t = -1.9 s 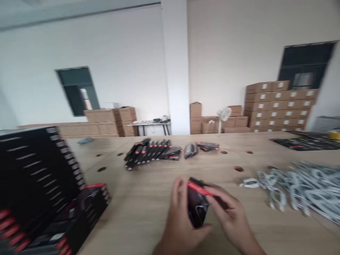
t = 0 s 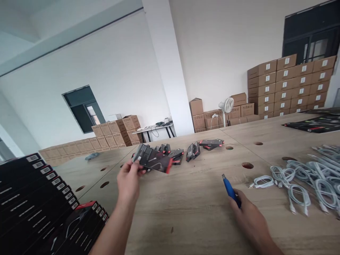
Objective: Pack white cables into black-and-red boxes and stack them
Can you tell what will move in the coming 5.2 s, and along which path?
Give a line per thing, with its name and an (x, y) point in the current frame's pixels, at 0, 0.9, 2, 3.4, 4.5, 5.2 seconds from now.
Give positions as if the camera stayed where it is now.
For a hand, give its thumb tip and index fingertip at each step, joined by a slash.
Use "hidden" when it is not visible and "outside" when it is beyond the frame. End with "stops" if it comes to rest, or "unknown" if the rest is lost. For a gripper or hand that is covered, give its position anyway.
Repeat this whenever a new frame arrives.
black-and-red cable box: (153, 159) (204, 236) (175, 209) (191, 221) (179, 210) (193, 217)
blue utility knife: (232, 193) (232, 192) (198, 230) (219, 199) (199, 225) (243, 218)
left hand: (140, 161)/(140, 162) (187, 232)/(206, 232) (164, 199)/(183, 198) (182, 202)/(199, 221) (187, 227)/(180, 197) (185, 207)/(197, 210)
right hand: (230, 196)/(229, 191) (225, 192)/(226, 187) (204, 237)/(192, 222) (219, 204)/(217, 192) (199, 221)/(200, 225) (204, 212)/(214, 222)

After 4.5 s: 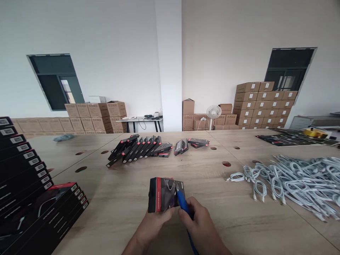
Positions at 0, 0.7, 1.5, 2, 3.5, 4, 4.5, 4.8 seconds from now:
black-and-red cable box: (166, 195) (179, 201) (181, 208) (193, 225) (151, 187) (160, 191) (172, 197) (163, 193)
blue utility knife: (184, 207) (219, 204) stops
clear plastic wrap: hidden hidden hidden (209, 188) (270, 213) hidden hidden hidden
left hand: (173, 208)/(169, 184) (174, 191)/(183, 195) (178, 193)/(187, 205) (186, 225)/(193, 233) (145, 184)/(147, 180) unknown
right hand: (184, 204)/(184, 209) (189, 197)/(197, 205) (189, 199)/(193, 213) (216, 176)/(223, 191) (279, 207)/(290, 225) unknown

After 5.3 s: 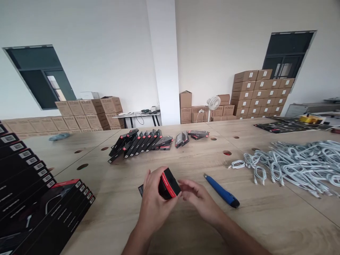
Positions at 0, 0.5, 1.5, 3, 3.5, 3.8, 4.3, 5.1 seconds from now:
black-and-red cable box: (160, 188) (166, 193) (158, 193) (145, 207) (149, 201) (161, 196) (174, 194) (180, 204)
coiled white cable: hidden hidden hidden (193, 171) (246, 157) stops
black inner box tray: hidden hidden hidden (186, 188) (186, 178) (182, 184) hidden hidden
left hand: (177, 190)/(169, 170) (178, 203)/(189, 182) (172, 194)/(179, 176) (166, 204)/(174, 180) (169, 194)/(174, 172) (175, 196)/(179, 170) (182, 202)/(186, 184) (165, 183)/(168, 178)
right hand: (181, 195)/(175, 182) (187, 201)/(181, 191) (192, 193)/(181, 184) (208, 166)/(206, 169) (202, 168)/(195, 165) (187, 181)/(183, 175) (190, 183)/(191, 183) (191, 189)/(186, 178)

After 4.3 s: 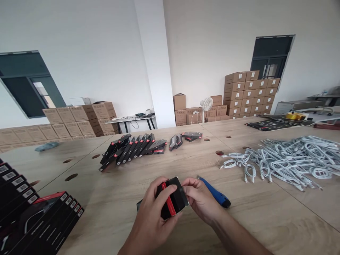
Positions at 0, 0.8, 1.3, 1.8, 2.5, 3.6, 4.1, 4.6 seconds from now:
black-and-red cable box: (164, 201) (167, 212) (166, 216) (165, 219) (153, 203) (7, 238) outside outside
black-and-red cable box: (108, 159) (108, 159) (108, 159) (108, 159) (108, 159) (108, 159) (114, 158) (124, 166)
blue utility knife: (215, 193) (215, 193) (215, 193) (215, 193) (215, 193) (208, 187) (205, 181) (203, 178)
left hand: (173, 208)/(175, 189) (154, 190)/(158, 185) (158, 199)/(162, 193) (156, 202)/(164, 202) (161, 208)/(150, 175) (22, 234)/(27, 224) (120, 164)/(115, 162) unknown
right hand: (180, 189)/(181, 189) (180, 195)/(174, 184) (182, 194)/(178, 189) (181, 198)/(177, 199) (184, 187)/(182, 181) (203, 186)/(202, 185) (202, 183)/(202, 182) (202, 181)/(202, 180)

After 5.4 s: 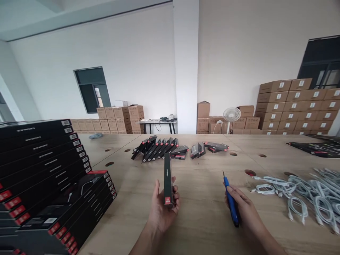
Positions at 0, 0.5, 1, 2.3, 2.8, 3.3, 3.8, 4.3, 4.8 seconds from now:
black-and-red cable box: (168, 181) (175, 186) (182, 189) (184, 193) (184, 193) (190, 196) (185, 194) (187, 194) (199, 202)
blue utility knife: (231, 201) (227, 205) (206, 210) (203, 214) (203, 214) (218, 197) (205, 214) (204, 210) (212, 201)
left hand: (165, 180)/(175, 178) (167, 189)/(180, 180) (176, 182)/(189, 185) (177, 183)/(192, 188) (179, 183)/(193, 188) (183, 185)/(198, 194) (177, 183)/(192, 189) (179, 183)/(193, 190) (191, 188)/(206, 204)
right hand: (227, 186)/(224, 188) (222, 189)/(218, 193) (204, 215)/(200, 206) (204, 219)/(199, 213) (203, 219)/(199, 213) (213, 200)/(215, 200) (206, 219)/(203, 216) (204, 216)/(201, 212) (209, 203)/(210, 201)

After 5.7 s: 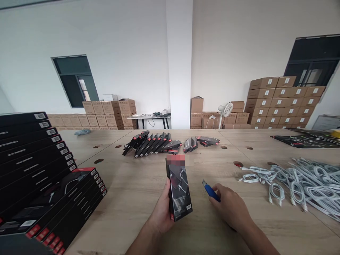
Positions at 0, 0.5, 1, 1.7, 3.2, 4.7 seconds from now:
black-and-red cable box: (179, 189) (194, 200) (179, 187) (180, 192) (192, 210) (184, 201)
blue utility knife: (214, 194) (227, 206) stops
clear plastic wrap: hidden hidden (181, 223) (191, 207) (205, 193) outside
left hand: (172, 178)/(187, 184) (195, 198)/(199, 189) (174, 178)/(183, 190) (172, 177)/(187, 191) (190, 220)/(198, 201) (198, 202)/(189, 185)
right hand: (212, 197)/(212, 193) (200, 190)/(200, 194) (188, 228)/(193, 231) (194, 215)/(188, 208) (217, 193)/(214, 198) outside

